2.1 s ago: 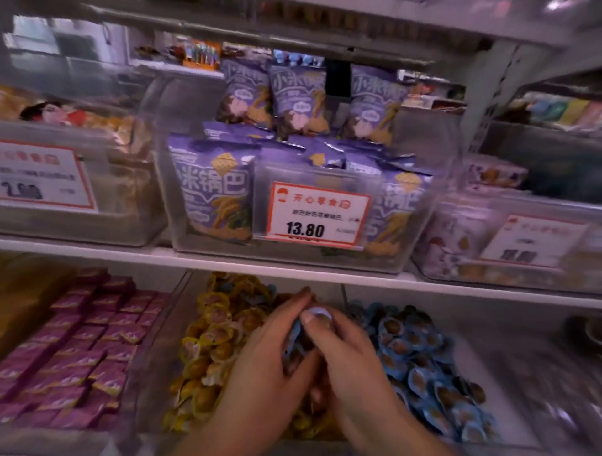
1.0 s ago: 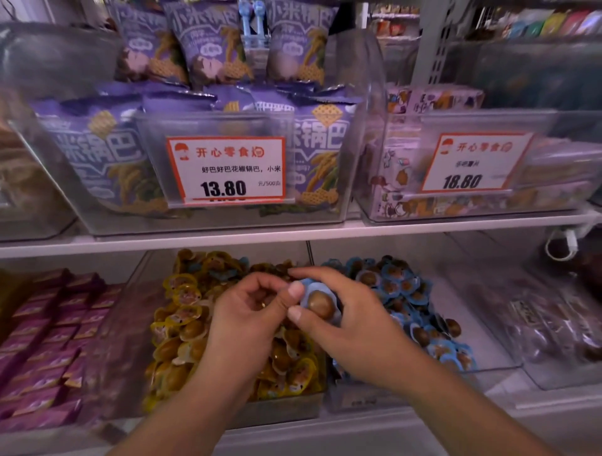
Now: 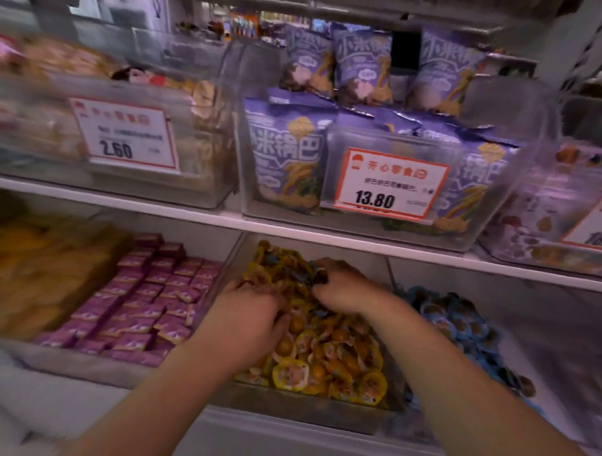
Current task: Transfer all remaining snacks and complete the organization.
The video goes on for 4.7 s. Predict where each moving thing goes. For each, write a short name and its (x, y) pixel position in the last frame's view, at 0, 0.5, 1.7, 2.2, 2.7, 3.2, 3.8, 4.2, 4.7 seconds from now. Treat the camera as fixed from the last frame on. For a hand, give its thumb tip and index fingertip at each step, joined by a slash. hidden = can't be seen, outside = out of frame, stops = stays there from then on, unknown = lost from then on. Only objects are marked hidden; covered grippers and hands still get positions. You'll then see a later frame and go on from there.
handful of blue-wrapped egg snacks: (315, 276) (314, 279) (341, 289) hidden hidden hidden hidden hidden hidden
handful of blue-wrapped egg snacks: hidden hidden hidden hidden hidden hidden (365, 300) (372, 300) (409, 305)
left hand: (290, 313)/(279, 308) (285, 310)/(282, 298) (319, 286)/(315, 255) (355, 323)/(354, 313) (334, 296)/(337, 287) (358, 300)/(350, 281) (346, 270)/(342, 272) (357, 308)/(351, 277) (365, 301)/(359, 284)
right hand: (301, 287)/(306, 279) (314, 289)/(315, 287) (335, 274)/(323, 279) (483, 288)/(463, 297) (389, 289)/(388, 271) (390, 288)/(390, 271) (392, 289)/(391, 274) (391, 288)/(390, 274) (391, 288)/(386, 272)

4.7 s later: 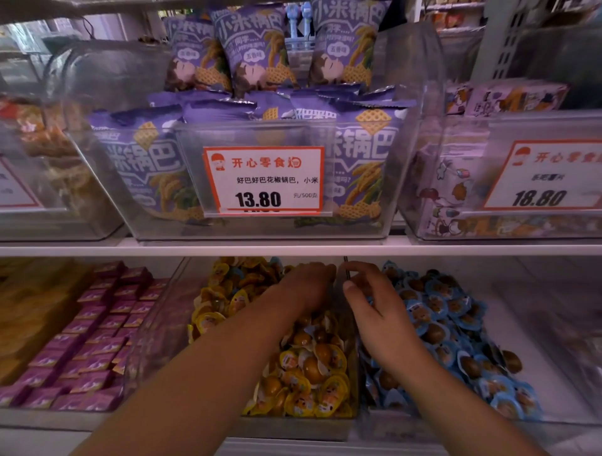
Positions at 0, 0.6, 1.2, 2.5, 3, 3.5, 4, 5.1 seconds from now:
handful of blue-wrapped egg snacks: (341, 304) (389, 326) hidden hidden hidden hidden hidden hidden
blue-wrapped egg snack: hidden hidden hidden hidden hidden hidden (293, 295) (416, 305)
left hand: (338, 295)/(333, 277) (375, 296)/(388, 297) (274, 339)/(285, 319) (245, 326)/(216, 281) (257, 333)/(240, 294) (235, 318)/(242, 305) (235, 309)/(237, 304) (372, 336)/(375, 299)
right hand: (347, 281)/(340, 265) (376, 289)/(352, 275) (445, 289)/(442, 282) (236, 267)/(243, 290) (259, 330)/(249, 310) (265, 318)/(250, 310) (290, 275)/(275, 276) (399, 297)/(391, 287)

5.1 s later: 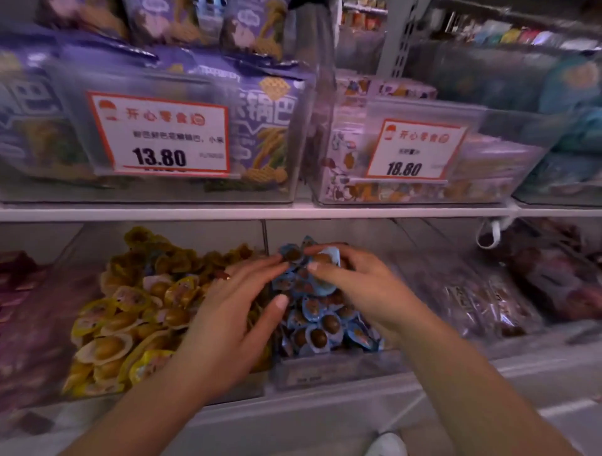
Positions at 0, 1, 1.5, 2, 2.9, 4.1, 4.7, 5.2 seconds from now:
handful of blue-wrapped egg snacks: hidden hidden hidden hidden hidden (181, 282) (207, 318) (320, 259)
left hand: (283, 295)/(288, 264) (234, 285)/(236, 265) (228, 315)/(226, 303) (198, 291)/(207, 286) (256, 286)/(256, 272) (190, 247)/(190, 266) (219, 320)/(209, 264) (227, 314)/(233, 281)
right hand: (308, 261)/(302, 252) (260, 272)/(251, 243) (262, 272)/(253, 243) (262, 272)/(252, 244) (261, 272)/(251, 245) (262, 255)/(255, 237) (187, 279)/(184, 266) (317, 248)/(311, 243)

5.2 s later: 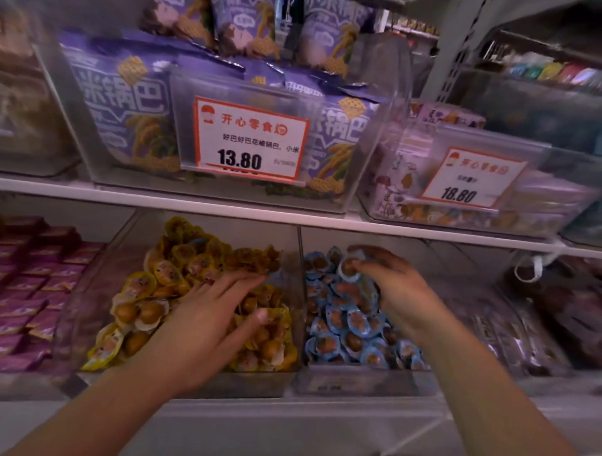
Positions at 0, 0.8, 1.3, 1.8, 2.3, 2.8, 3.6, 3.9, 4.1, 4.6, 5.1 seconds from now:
blue-wrapped egg snack: hidden hidden hidden hidden hidden hidden hidden (182, 263) (165, 265) (163, 262) (161, 259)
blue-wrapped egg snack: hidden hidden hidden hidden hidden hidden (246, 296) (244, 290) (255, 293) (241, 268) (227, 246)
left hand: (264, 311)/(268, 280) (124, 288)/(131, 250) (117, 295)/(149, 246) (132, 284)/(137, 236) (134, 312)/(153, 280) (210, 314)/(221, 288) (213, 304)/(222, 287) (191, 268)/(193, 257) (173, 263)/(176, 255) (163, 266)/(180, 247) (165, 257)/(172, 236)
right hand: (352, 259)/(346, 254) (232, 258)/(241, 260) (210, 218)/(201, 245) (191, 225)/(179, 241) (223, 278)/(202, 279) (225, 292)/(221, 273) (238, 280)/(228, 287) (225, 295)/(233, 290) (242, 302)/(241, 301) (221, 270)/(237, 276) (234, 234)/(227, 244)

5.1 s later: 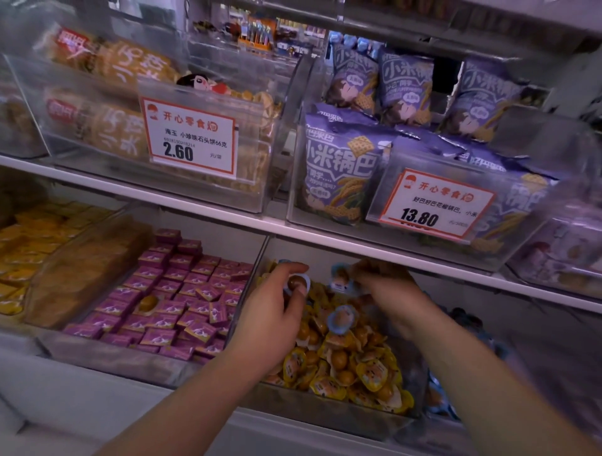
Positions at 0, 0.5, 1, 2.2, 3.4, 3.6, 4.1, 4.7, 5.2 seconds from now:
blue-wrapped egg snack: (297, 285) (369, 323) (374, 342) hidden hidden hidden hidden hidden hidden
blue-wrapped egg snack: (343, 279) (388, 306) (389, 320) hidden hidden hidden hidden hidden hidden
blue-wrapped egg snack: hidden hidden hidden hidden (277, 282) (265, 270) (270, 268) (344, 293) (428, 311)
left hand: (301, 284)/(308, 266) (385, 343)/(365, 275) (343, 329)/(353, 307) (257, 296)/(264, 279) (276, 295)/(283, 278) (262, 280)/(266, 260) (271, 278)/(275, 260) (347, 297)/(346, 276) (385, 326)/(380, 290)
right hand: (349, 269)/(345, 278) (362, 299)/(358, 293) (367, 317)/(361, 323) (416, 288)/(401, 277) (301, 265)/(299, 251) (259, 285)/(258, 268) (308, 282)/(302, 273) (367, 282)/(342, 288) (427, 291)/(424, 285)

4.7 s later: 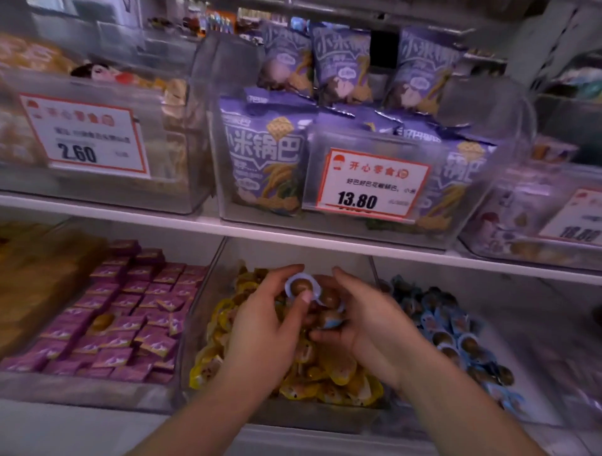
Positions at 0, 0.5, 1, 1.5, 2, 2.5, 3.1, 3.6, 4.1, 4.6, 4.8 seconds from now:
blue-wrapped egg snack: (302, 288) (392, 296) hidden hidden hidden hidden hidden hidden hidden hidden hidden
left hand: (305, 292)/(303, 270) (345, 318)/(341, 280) (244, 292)/(253, 278) (206, 297)/(218, 271) (215, 307)/(231, 281) (279, 343)/(279, 319) (280, 344)/(278, 322) (260, 292)/(251, 264) (265, 301)/(267, 286) (264, 291)/(263, 276) (262, 291)/(262, 277)
right hand: (324, 273)/(301, 283) (390, 276)/(385, 270) (414, 268)/(406, 268) (240, 311)/(232, 303) (297, 309)/(300, 296) (309, 300)/(305, 277) (267, 306)/(278, 289) (270, 270)/(277, 282) (301, 317)/(277, 291) (309, 300)/(315, 295) (294, 306)/(303, 292)

